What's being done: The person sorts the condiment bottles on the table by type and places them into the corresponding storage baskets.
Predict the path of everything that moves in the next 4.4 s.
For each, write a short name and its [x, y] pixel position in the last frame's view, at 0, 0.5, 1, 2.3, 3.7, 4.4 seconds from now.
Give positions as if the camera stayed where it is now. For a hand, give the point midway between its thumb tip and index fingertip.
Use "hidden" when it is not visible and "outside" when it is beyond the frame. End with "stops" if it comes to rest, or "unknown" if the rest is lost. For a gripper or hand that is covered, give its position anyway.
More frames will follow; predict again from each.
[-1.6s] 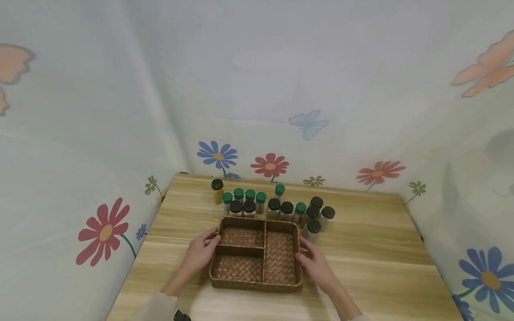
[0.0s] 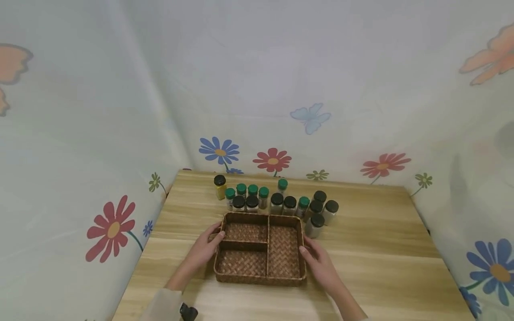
black-lidded jar of gray spice: [315, 226] [315, 226] [315, 225] [317, 229] [282, 225] [278, 228]
right hand: [295, 239] [314, 230] [308, 224] [312, 224] [279, 220] [274, 221]

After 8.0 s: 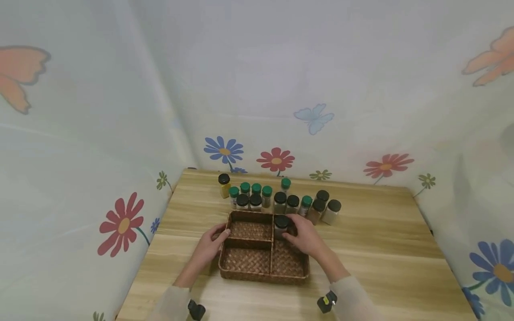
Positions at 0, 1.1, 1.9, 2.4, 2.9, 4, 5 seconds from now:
black-lidded jar of white spice: [332, 211] [332, 211] [332, 211] [332, 211] [331, 211] [334, 220] [300, 224]
right hand: [279, 223] [316, 217] [320, 215] [330, 214] [330, 209] [329, 213] [295, 218]

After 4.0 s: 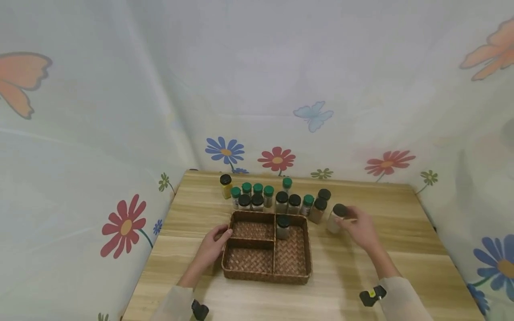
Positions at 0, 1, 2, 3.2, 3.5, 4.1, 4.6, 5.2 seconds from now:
black-lidded jar of white spice: [337, 218] [302, 222] [297, 227] stops
right hand: [331, 212] [297, 217] [292, 222] stops

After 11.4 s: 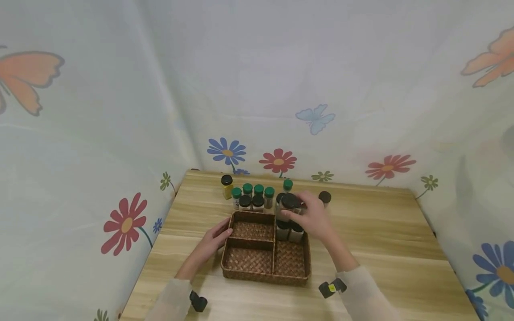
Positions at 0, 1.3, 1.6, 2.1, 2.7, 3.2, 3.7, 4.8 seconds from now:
black-lidded jar of brown spice: [288, 208] [241, 221] stops
right hand: [280, 205] [235, 215] [232, 218] [234, 218] [233, 218] [238, 219] [259, 215] [322, 193]

